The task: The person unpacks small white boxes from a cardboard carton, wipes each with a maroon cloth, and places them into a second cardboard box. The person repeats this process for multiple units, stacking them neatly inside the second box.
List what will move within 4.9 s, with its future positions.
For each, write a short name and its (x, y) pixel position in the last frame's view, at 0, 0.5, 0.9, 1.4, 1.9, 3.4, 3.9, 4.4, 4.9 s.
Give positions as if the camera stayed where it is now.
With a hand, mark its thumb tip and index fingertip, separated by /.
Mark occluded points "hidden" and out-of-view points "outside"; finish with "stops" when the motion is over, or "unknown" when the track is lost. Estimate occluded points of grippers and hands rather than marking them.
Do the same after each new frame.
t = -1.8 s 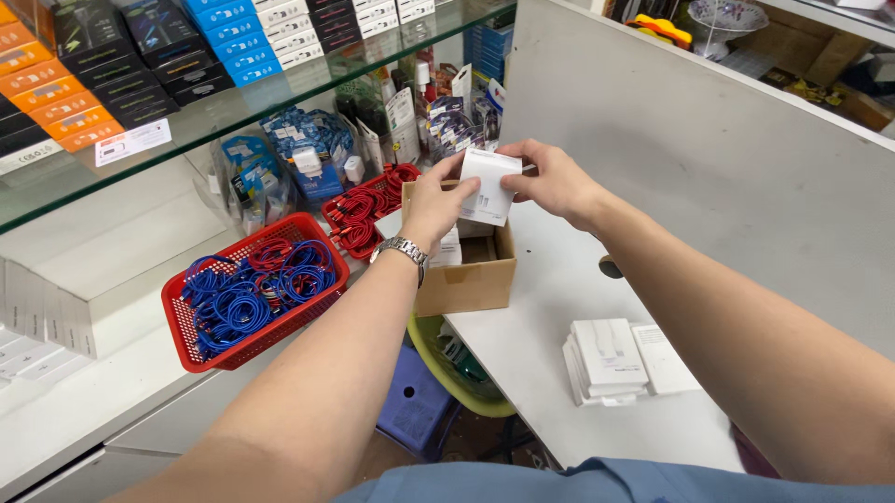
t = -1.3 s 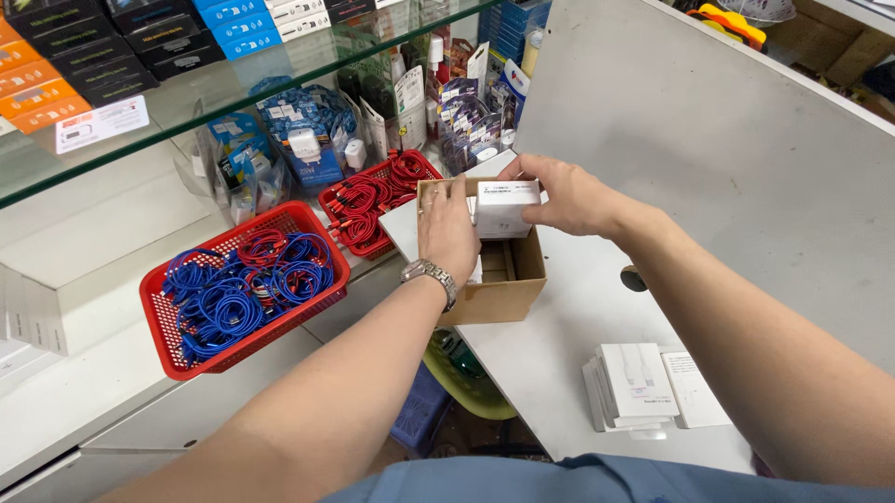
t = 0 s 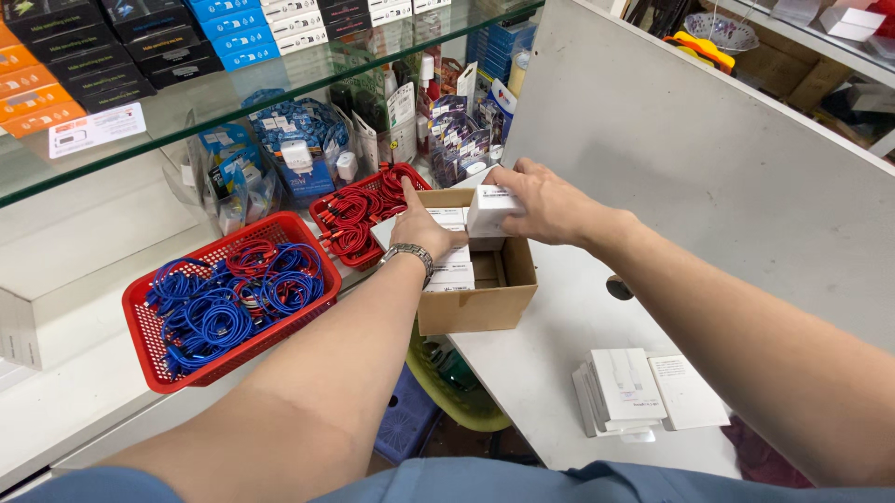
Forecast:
small white product box: (494, 212) (491, 209) (493, 208) (489, 217) (491, 216) (486, 233) (495, 247) (495, 241) (495, 221)
left hand: (466, 244)/(398, 176) (470, 244)/(400, 177) (475, 244)/(402, 179) (462, 248)/(401, 180) (468, 250)/(405, 179) (484, 261)/(439, 181) (478, 249)/(474, 237) (480, 263)/(475, 184) (482, 258)/(477, 196)
right hand: (510, 225)/(490, 186) (502, 223)/(482, 181) (499, 225)/(482, 191) (498, 232)/(477, 192) (500, 231)/(482, 196) (492, 257)/(486, 214) (515, 255)/(497, 232) (487, 232)/(502, 212) (494, 239)/(488, 236)

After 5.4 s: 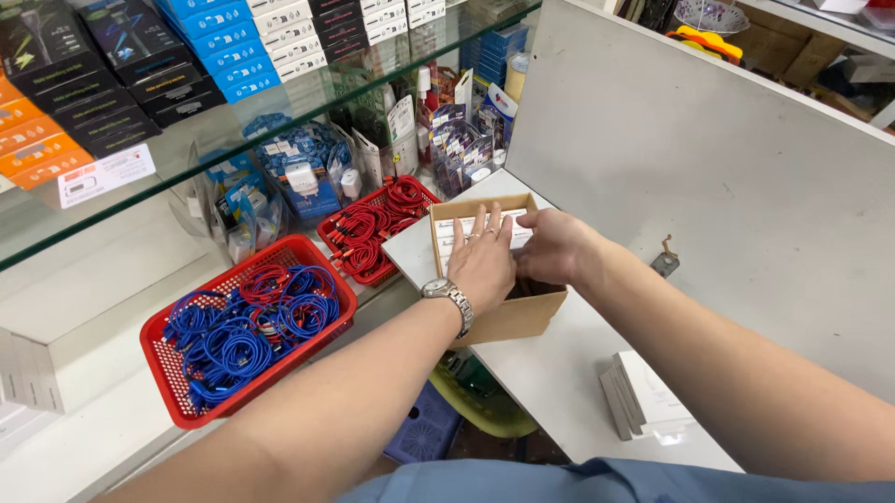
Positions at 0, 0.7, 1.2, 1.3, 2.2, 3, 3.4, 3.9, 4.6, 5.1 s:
small white product box: (516, 228) (507, 236) (501, 241) stops
flat white cable box: (725, 390) (725, 390) (725, 390) (730, 397) (785, 404) (804, 361) (811, 377) (674, 325) (512, 211) (459, 249)
maroon cloth: (809, 431) (809, 431) (809, 431) (821, 482) (813, 420) (830, 377) (832, 387) (766, 471) stops
left hand: (506, 260)/(505, 212) (533, 243)/(527, 204) (725, 408)/(685, 339) (728, 445)/(700, 341) (777, 435)/(805, 317) (813, 398)/(832, 366) (820, 380)/(806, 356) (666, 314)/(652, 294) (403, 245)/(409, 240) (429, 238)/(431, 233)
right hand: (519, 218)/(506, 241) (551, 230)/(545, 214) (763, 363)/(750, 350) (772, 399)/(787, 378) (847, 412)/(824, 379) outside/(873, 346) outside/(882, 353) (716, 363)/(684, 339) (539, 211)/(544, 197) (478, 256)/(490, 254)

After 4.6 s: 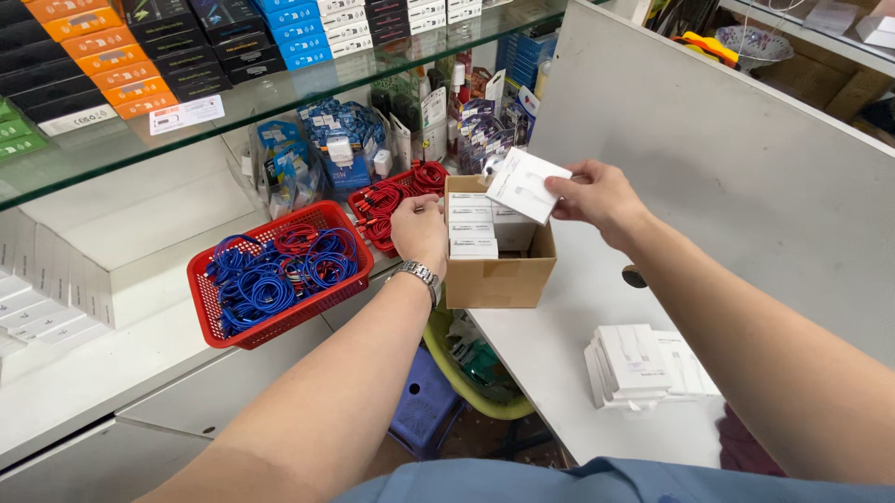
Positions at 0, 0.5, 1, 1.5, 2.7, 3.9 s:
flat white cable box: (527, 184) (480, 222) (471, 211) (479, 214) stops
white charger box: (688, 365) (688, 365) (688, 365) (688, 365) (661, 353) (724, 295)
left hand: (431, 204)/(436, 201) (454, 205)/(457, 203) (515, 196)/(510, 200) (610, 308)/(587, 299) (611, 331)/(594, 338) (648, 311)/(576, 259)
right hand: (550, 183)/(557, 175) (495, 227)/(507, 228) (529, 209)/(529, 220) (715, 360)/(744, 352) (676, 366)/(681, 371) (750, 314)/(740, 305)

